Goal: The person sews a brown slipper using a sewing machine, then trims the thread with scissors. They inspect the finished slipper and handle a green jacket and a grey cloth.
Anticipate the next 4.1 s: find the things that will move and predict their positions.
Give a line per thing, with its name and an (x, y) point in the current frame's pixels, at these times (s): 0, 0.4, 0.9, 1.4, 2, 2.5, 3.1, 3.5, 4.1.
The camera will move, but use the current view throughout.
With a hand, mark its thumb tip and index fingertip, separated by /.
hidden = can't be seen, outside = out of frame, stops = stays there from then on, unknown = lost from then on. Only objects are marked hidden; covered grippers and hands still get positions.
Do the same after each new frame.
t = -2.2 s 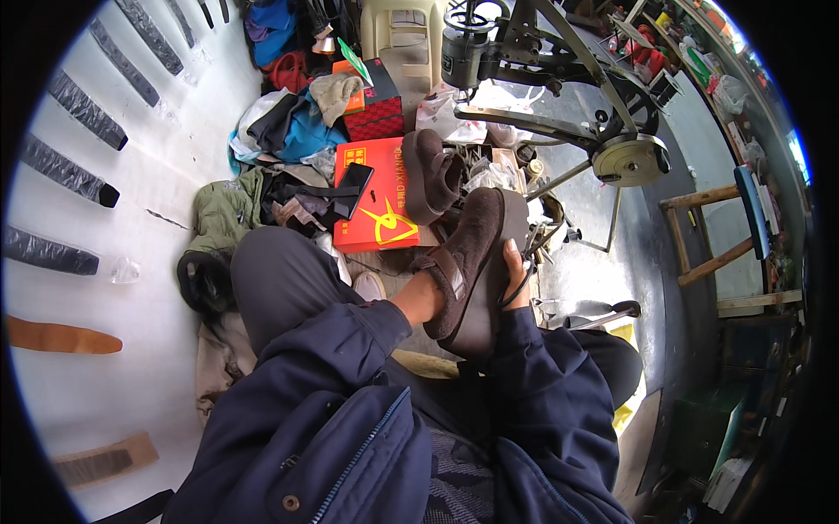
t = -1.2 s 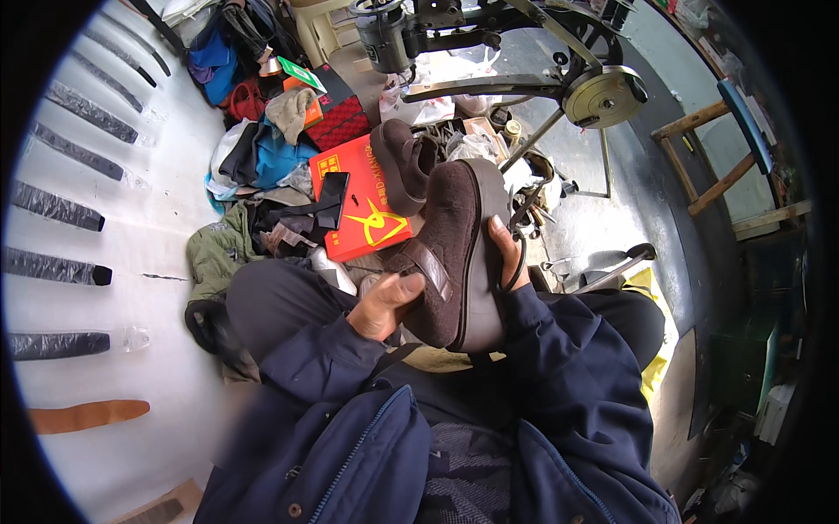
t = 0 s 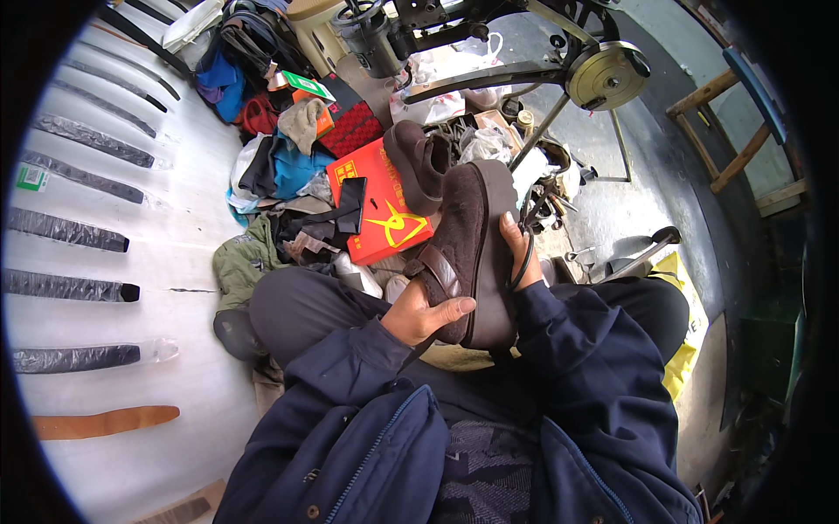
brown slipper: (472, 255) (467, 264) (489, 279) (504, 261) (535, 236) (617, 252) (555, 275) (583, 265) (597, 265)
scissors: (527, 236) (523, 245) (553, 246) (563, 219) hidden hidden hidden hidden hidden
left hand: (469, 305)/(466, 269) (477, 293)/(468, 277) (501, 274)/(499, 281) (490, 263)/(496, 251) (510, 245)/(515, 239) (570, 253)/(577, 248) (510, 321)/(512, 259) (585, 280)/(587, 256) (422, 245)/(425, 219)
right hand: (507, 214)/(491, 216) (501, 222)/(473, 224) (529, 242)/(519, 251) (548, 229)/(553, 245) (578, 184)/(574, 182) (642, 285)/(621, 271) (575, 280)/(553, 273) (583, 293)/(597, 290) (580, 278)/(587, 262)

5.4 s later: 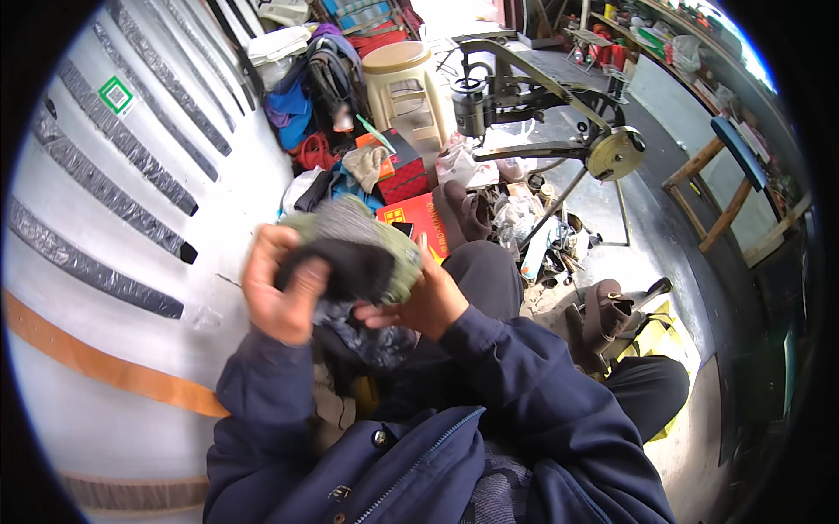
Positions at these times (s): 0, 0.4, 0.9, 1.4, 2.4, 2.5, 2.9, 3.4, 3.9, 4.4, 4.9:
green jacket: (351, 262) (473, 240) (492, 328) (447, 328) (385, 425) (395, 432) (461, 384) (513, 343) (500, 330) stops
left hand: (322, 258)/(298, 250) (424, 317)/(416, 283) (389, 378)/(396, 364) (395, 314)/(387, 323) (335, 406)/(320, 396) (344, 405)/(330, 397) (393, 362)/(381, 359) (446, 335)/(439, 334) (439, 338)/(450, 346) (371, 281)/(379, 274) (458, 228)/(467, 212)
right hand: (421, 237)/(362, 271) (528, 196)/(524, 176) (554, 376)/(545, 367) (507, 321)/(519, 318) (434, 423)/(422, 422) (428, 420)/(417, 421) (523, 374)/(514, 374) (557, 363)/(550, 359) (581, 324)/(573, 322) (647, 362)/(655, 349) (542, 456)/(544, 448)

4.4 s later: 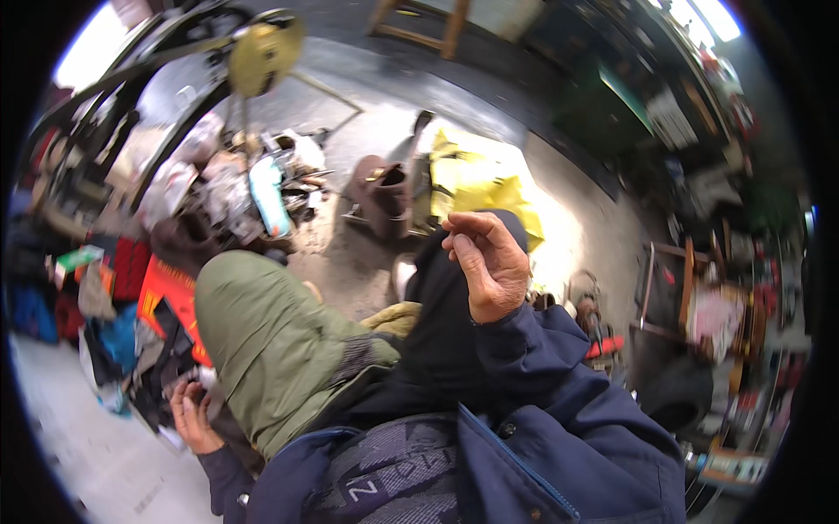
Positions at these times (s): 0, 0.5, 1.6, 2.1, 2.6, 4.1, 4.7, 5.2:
grey cloth: hidden hidden (316, 502) (295, 502) (156, 479) (156, 315) (401, 265) (352, 321)
left hand: (181, 399)/(181, 382) (177, 289)/(174, 258) (318, 515)/(284, 518) outside unknown
right hand: (457, 243)/(454, 222) (452, 354)/(447, 345) (395, 190)/(388, 183) (392, 211)/(384, 201) (375, 223)/(361, 217) (216, 294)/(237, 286) (616, 289)/(598, 285) (522, 368)/(529, 379)

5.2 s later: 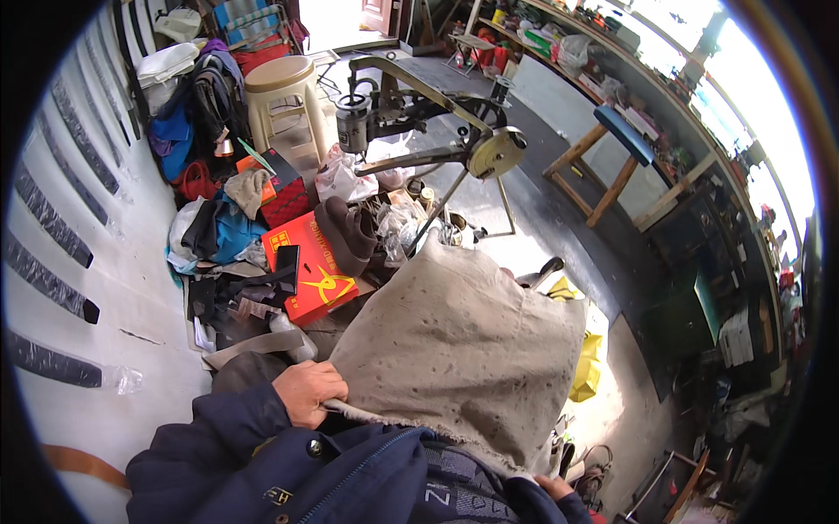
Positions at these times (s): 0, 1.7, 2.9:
grey cloth: (459, 354) (463, 374) (516, 367)
left hand: (328, 410)/(341, 400) (410, 278)/(416, 243) (473, 300)/(478, 274)
right hand: (533, 473)/(530, 489) (471, 475)/(458, 478) (487, 520)/outside

